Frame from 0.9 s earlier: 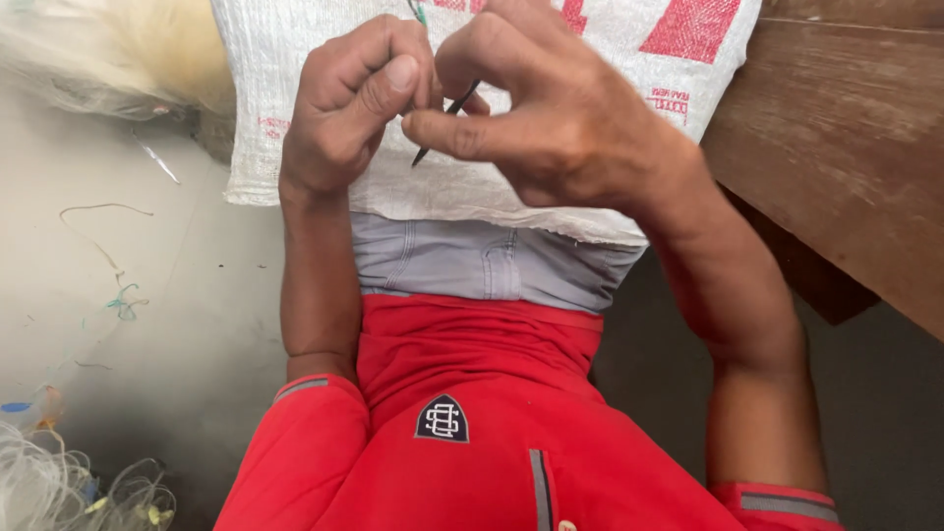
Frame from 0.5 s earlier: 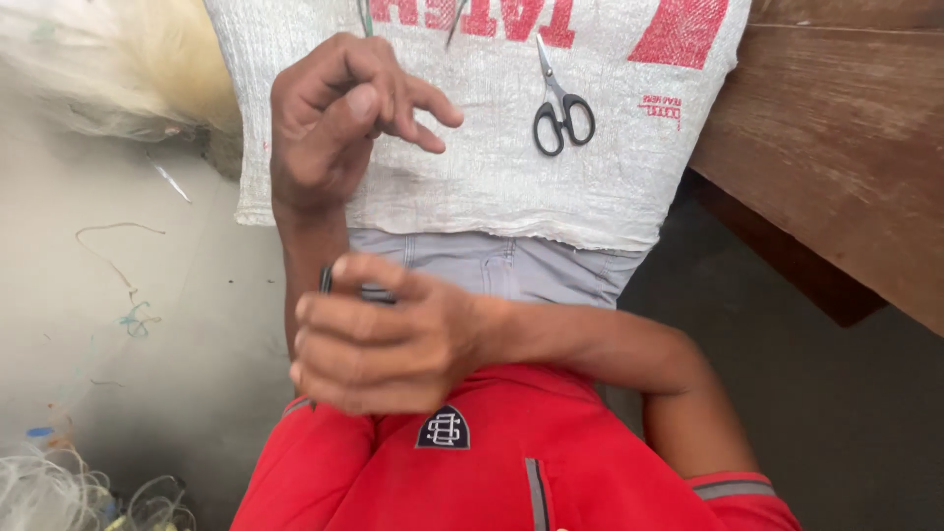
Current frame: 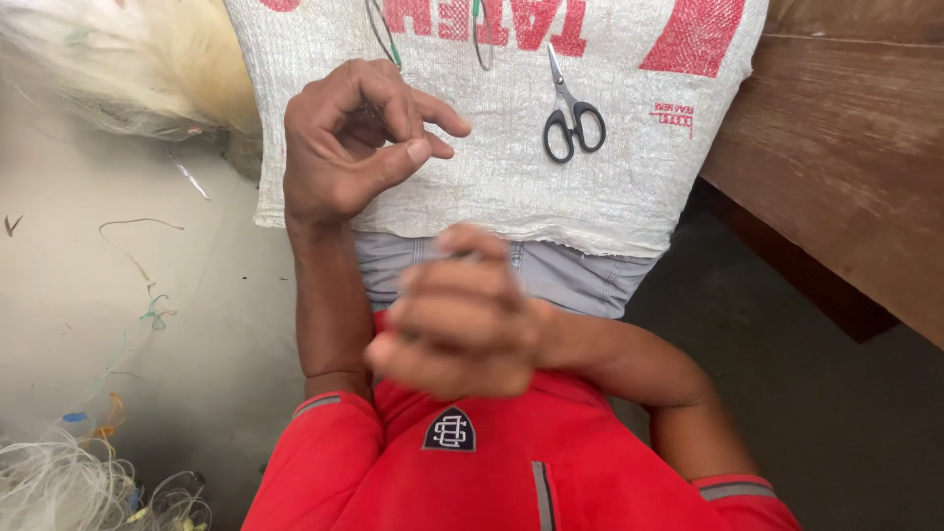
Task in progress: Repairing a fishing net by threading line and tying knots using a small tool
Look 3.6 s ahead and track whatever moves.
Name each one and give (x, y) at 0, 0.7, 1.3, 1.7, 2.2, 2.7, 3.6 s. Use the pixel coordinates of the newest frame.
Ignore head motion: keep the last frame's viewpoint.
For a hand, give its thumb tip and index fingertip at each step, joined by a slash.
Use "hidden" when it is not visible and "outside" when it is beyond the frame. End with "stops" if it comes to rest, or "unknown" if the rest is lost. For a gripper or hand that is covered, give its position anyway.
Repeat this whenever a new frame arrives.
black netting needle: (395, 326) (450, 371) (683, 190) (695, 207) (618, 209) (605, 210) hidden
left hand: (430, 150)/(397, 135) (422, 117)/(404, 108) (422, 112)/(408, 102) (425, 100)/(406, 90) (382, 53)/(377, 47) (406, 59)/(399, 50) (396, 78)/(388, 76)
right hand: (381, 328)/(384, 337) (466, 333)/(456, 329) (720, 208)/(714, 189) (737, 203)/(724, 195) (640, 192)/(614, 170) (608, 218)/(611, 208) (646, 201)/(642, 213)

